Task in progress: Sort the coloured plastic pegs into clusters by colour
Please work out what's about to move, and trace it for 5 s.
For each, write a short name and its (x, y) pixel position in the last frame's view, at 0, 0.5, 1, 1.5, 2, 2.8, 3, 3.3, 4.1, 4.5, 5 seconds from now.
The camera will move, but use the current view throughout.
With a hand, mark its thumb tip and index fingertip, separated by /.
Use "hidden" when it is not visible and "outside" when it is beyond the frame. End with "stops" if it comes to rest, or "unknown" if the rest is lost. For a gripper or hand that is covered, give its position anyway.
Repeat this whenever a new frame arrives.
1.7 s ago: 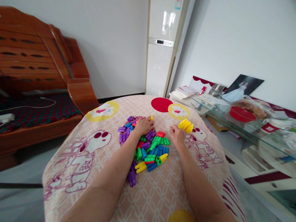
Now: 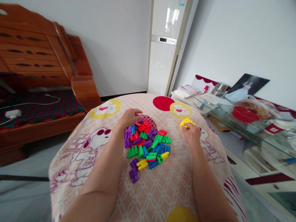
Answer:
green peg: (158, 139) (157, 138) (158, 132) (173, 123) (167, 120) (168, 119) (168, 119) (168, 119) (168, 119) hidden hidden
green peg: (154, 144) (154, 144) (154, 144) (154, 144) (156, 137) (159, 125) (159, 118) (159, 115) (169, 120) hidden hidden
left hand: (141, 117)/(142, 114) (141, 120)/(142, 116) (144, 121)/(146, 117) (152, 127)/(156, 124) (161, 135)/(161, 134) (155, 125)/(159, 122) (155, 121)/(157, 116) (155, 119)/(155, 114) (135, 117)/(135, 116) (141, 130)/(140, 130) (142, 131)/(146, 129)
right hand: (182, 126)/(182, 125) (158, 140)/(156, 137) (159, 133)/(159, 134) (173, 123)/(173, 124) (169, 123)/(167, 120) (169, 120)/(169, 119) (165, 117)/(164, 123) (161, 118)/(160, 120) (173, 118)/(171, 120) (173, 116)/(172, 116) (174, 115)/(172, 115)

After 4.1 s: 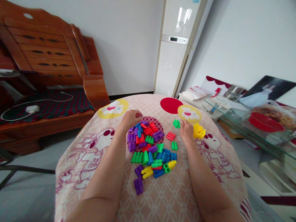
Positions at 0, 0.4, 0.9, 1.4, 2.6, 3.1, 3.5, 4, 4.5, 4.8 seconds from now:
green peg: (149, 140) (149, 140) (151, 136) (162, 128) hidden hidden hidden hidden hidden hidden
green peg: (160, 147) (160, 147) (160, 147) (160, 147) (160, 147) (155, 138) (157, 136) (158, 124) (159, 124) (161, 125)
green peg: hidden hidden hidden hidden (161, 147) (160, 141) (162, 139) (176, 126) (179, 126) hidden
left hand: (142, 119)/(142, 118) (147, 133)/(146, 134) (148, 135)/(153, 132) (159, 124)/(162, 122) (142, 110)/(144, 108) (153, 127)/(156, 125) (156, 132)/(159, 133) (156, 121)/(158, 121) (157, 122)/(159, 121) (158, 123)/(161, 123)
right hand: (182, 122)/(179, 123) (182, 121)/(180, 119) (184, 120)/(181, 119) (165, 127)/(164, 127) (163, 150)/(162, 150) (162, 140)/(163, 143) (163, 137)/(164, 140) (180, 125)/(178, 126) (184, 127)/(180, 126) (177, 123)/(174, 122)

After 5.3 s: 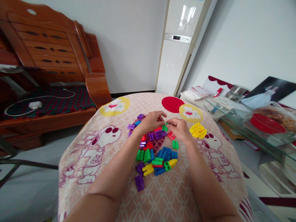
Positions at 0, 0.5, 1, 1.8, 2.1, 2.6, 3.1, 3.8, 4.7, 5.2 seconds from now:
green peg: (165, 128) (175, 126) hidden hidden hidden hidden hidden hidden hidden hidden
green peg: (147, 155) (147, 155) (147, 154) (155, 131) (160, 130) (164, 126) (167, 120) (169, 122) (173, 124) hidden
left hand: (162, 123)/(166, 118) (159, 119)/(162, 115) (146, 109)/(147, 106) (148, 111)/(149, 109) (157, 125)/(160, 121) (162, 126)/(163, 122) (164, 124)/(164, 120) (169, 123)/(166, 122) (161, 118)/(162, 118) (154, 113)/(155, 113)
right hand: (168, 125)/(165, 124) (175, 126)/(175, 125) (144, 158)/(139, 155) (154, 128)/(153, 128) (161, 122)/(158, 119) (164, 122)/(166, 117) (172, 118)/(169, 115) (168, 122)/(166, 119) (174, 123)/(172, 120) (172, 133)/(172, 136)

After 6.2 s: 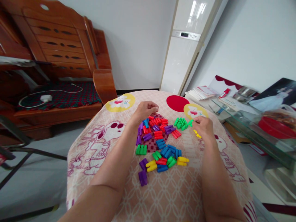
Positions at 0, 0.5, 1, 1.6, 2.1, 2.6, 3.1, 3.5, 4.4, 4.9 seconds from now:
green pegs: (141, 149) (141, 149) (141, 149) (140, 151) (142, 150) (161, 136) (176, 124) hidden hidden hidden
green peg: (171, 162) (171, 162) (171, 162) (171, 162) (171, 162) (171, 162) (171, 162) (171, 162) (178, 136) (179, 136)
left hand: (158, 109)/(158, 109) (160, 111)/(160, 110) (156, 107)/(155, 107) (154, 107)/(154, 107) (154, 107)/(154, 107) (155, 107)/(154, 107) (155, 107)/(154, 107) (155, 106)/(154, 106) (151, 104)/(150, 105) (149, 104)/(148, 104)
right hand: (193, 123)/(191, 122) (189, 121)/(187, 121) (177, 135)/(175, 135) (145, 152)/(142, 151) (144, 152)/(145, 149) unknown

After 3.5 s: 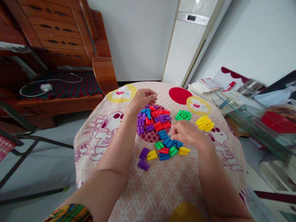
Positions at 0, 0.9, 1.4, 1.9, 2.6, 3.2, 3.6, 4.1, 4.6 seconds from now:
green peg: (173, 151) (180, 128) (181, 128) hidden hidden hidden hidden hidden hidden
green peg: (159, 146) (159, 146) (159, 146) (159, 146) (159, 146) (160, 136) (193, 121) (190, 119) hidden
left hand: (158, 97)/(156, 97) (154, 94)/(153, 95) (152, 94)/(151, 95) (152, 94)/(151, 95) (153, 94)/(152, 95) (152, 94)/(151, 95) (153, 94)/(151, 95) (154, 96)/(152, 96) (159, 91)/(158, 89)
right hand: (173, 137)/(175, 139) (181, 127)/(182, 129) (182, 130)/(182, 130) unknown

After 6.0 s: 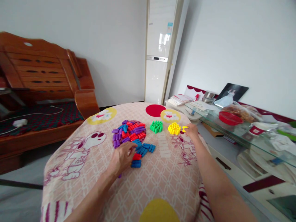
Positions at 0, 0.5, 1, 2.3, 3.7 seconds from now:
yellow peg: hidden (127, 162) (132, 152) (182, 133) hidden
left hand: (135, 150)/(139, 148) (126, 165)/(131, 157) (135, 155)/(136, 148) (138, 148)/(137, 147) (142, 134)/(145, 130)

